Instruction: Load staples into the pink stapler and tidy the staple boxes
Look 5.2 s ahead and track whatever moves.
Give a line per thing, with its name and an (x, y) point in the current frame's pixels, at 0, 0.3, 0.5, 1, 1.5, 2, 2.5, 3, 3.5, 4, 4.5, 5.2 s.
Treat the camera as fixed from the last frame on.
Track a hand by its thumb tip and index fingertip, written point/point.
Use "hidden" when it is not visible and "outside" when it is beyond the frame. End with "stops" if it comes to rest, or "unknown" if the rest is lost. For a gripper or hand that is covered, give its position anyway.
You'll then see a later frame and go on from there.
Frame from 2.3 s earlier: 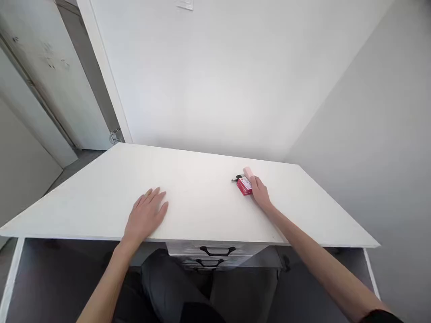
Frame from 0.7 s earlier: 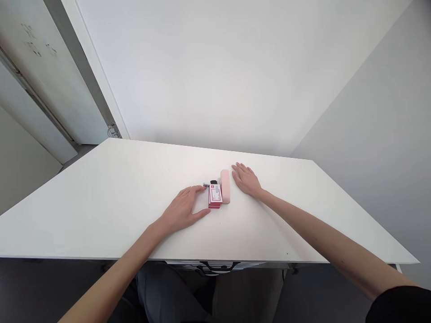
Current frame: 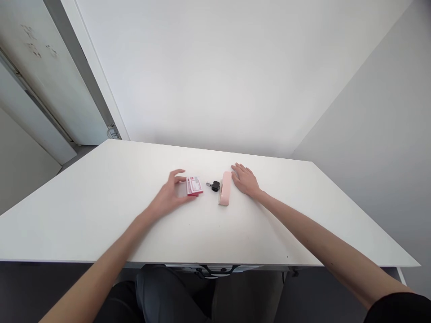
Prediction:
black-headed keys: (215, 186) (215, 186) (215, 186) (215, 186) (215, 186) (215, 186) (215, 186) (186, 165) (171, 164) stops
red and white staple box: (195, 185) (152, 169) (147, 167) (161, 170) stops
red and white staple box: (193, 190) (151, 173) (144, 171) (144, 172) (150, 172) stops
red and white staple box: (193, 194) (149, 177) (142, 175) (138, 177) stops
left hand: (195, 196)/(184, 174) (157, 180)/(137, 163) (152, 178)/(129, 164) (151, 179)/(136, 167) (146, 177)/(126, 167) (152, 182)/(155, 174) (206, 197)/(214, 187) (189, 177)/(191, 168) (187, 178)/(190, 166) (211, 190)/(212, 175) (229, 189)/(220, 168) (220, 189)/(219, 178)

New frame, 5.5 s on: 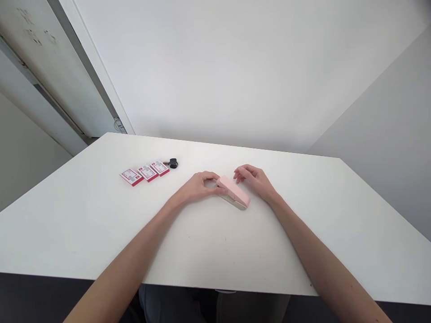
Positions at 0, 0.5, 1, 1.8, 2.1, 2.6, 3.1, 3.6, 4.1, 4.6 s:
pink stapler: (233, 192) (228, 180) (230, 178) (231, 177) (233, 178) stops
left hand: (227, 191)/(225, 185) (225, 180)/(214, 184) (222, 183)/(217, 182) (226, 186)/(220, 185) (228, 187)/(223, 187) (224, 185)/(230, 186) (227, 187)/(227, 188) stops
right hand: (239, 168)/(235, 175) (232, 180)/(230, 177) (227, 180)/(227, 179) (230, 179)/(227, 177) (232, 177)/(227, 177) (232, 177)/(227, 180) (232, 180)/(225, 179) (231, 180)/(225, 181) stops

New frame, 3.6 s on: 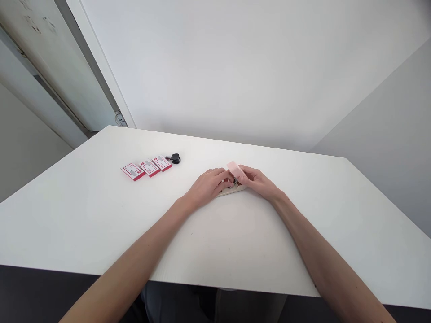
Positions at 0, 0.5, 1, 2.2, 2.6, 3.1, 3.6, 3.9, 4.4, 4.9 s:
pink stapler: (236, 177) (235, 177) (236, 178) (236, 178) (237, 179) (237, 175) (237, 168) (237, 167) (236, 166) (227, 167)
strip of metal staples: hidden hidden hidden hidden hidden (227, 167) (228, 168) (228, 170) (231, 172) (238, 169)
left hand: (231, 182)/(232, 185) (229, 180)/(233, 184) (230, 183)/(231, 186) (231, 184)/(231, 190) (229, 181)/(233, 184) (225, 166)/(223, 168) (226, 167)/(224, 168) (228, 169)/(225, 170) (230, 170)/(228, 172) (225, 170)/(226, 166)
right hand: (237, 177)/(230, 178) (238, 177)/(230, 179) (238, 178)/(231, 179) (239, 178)/(230, 182) (239, 177)/(232, 181) (237, 172)/(232, 172) (234, 170)/(233, 167) (240, 169)/(238, 156) (232, 179)/(234, 175) (238, 172)/(235, 175)

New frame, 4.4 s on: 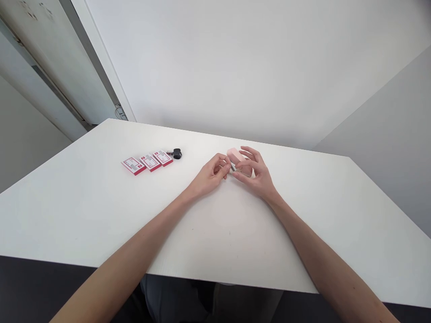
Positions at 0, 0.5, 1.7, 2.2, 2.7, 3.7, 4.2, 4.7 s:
pink stapler: (238, 161) (229, 162) (185, 139) (183, 151) stops
red and white staple box: (163, 158) (163, 158) (163, 158) hidden hidden (203, 191) (203, 193) (210, 197)
strip of metal staples: (232, 167) (240, 165) (245, 157) (247, 157) (249, 160) (235, 181) (228, 194) (224, 189)
left hand: (232, 165)/(230, 167) (226, 165)/(227, 161) (197, 159)/(198, 139) (192, 149)/(179, 135) (189, 176)/(179, 159) (204, 199)/(194, 179) (206, 200)/(197, 184) (211, 205)/(202, 183)
right hand: (233, 175)/(236, 171) (240, 167)/(236, 170) (246, 159)/(241, 162) (247, 160)/(243, 163) (249, 162)/(244, 166) (232, 190)/(225, 191) (230, 195)/(225, 196) (225, 194)/(222, 196)

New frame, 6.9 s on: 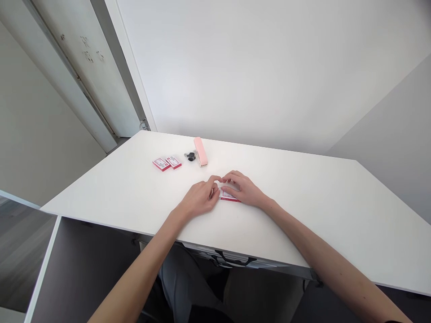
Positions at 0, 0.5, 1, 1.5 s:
red and white staple box: (230, 194) (230, 192) (220, 183) (180, 169)
left hand: (219, 191)/(223, 184) (224, 196)/(223, 183) (217, 187)/(216, 182) (184, 176)/(180, 167)
right hand: (223, 189)/(222, 185) (230, 177)/(225, 180) (234, 171)/(231, 174) (234, 172)/(232, 174)

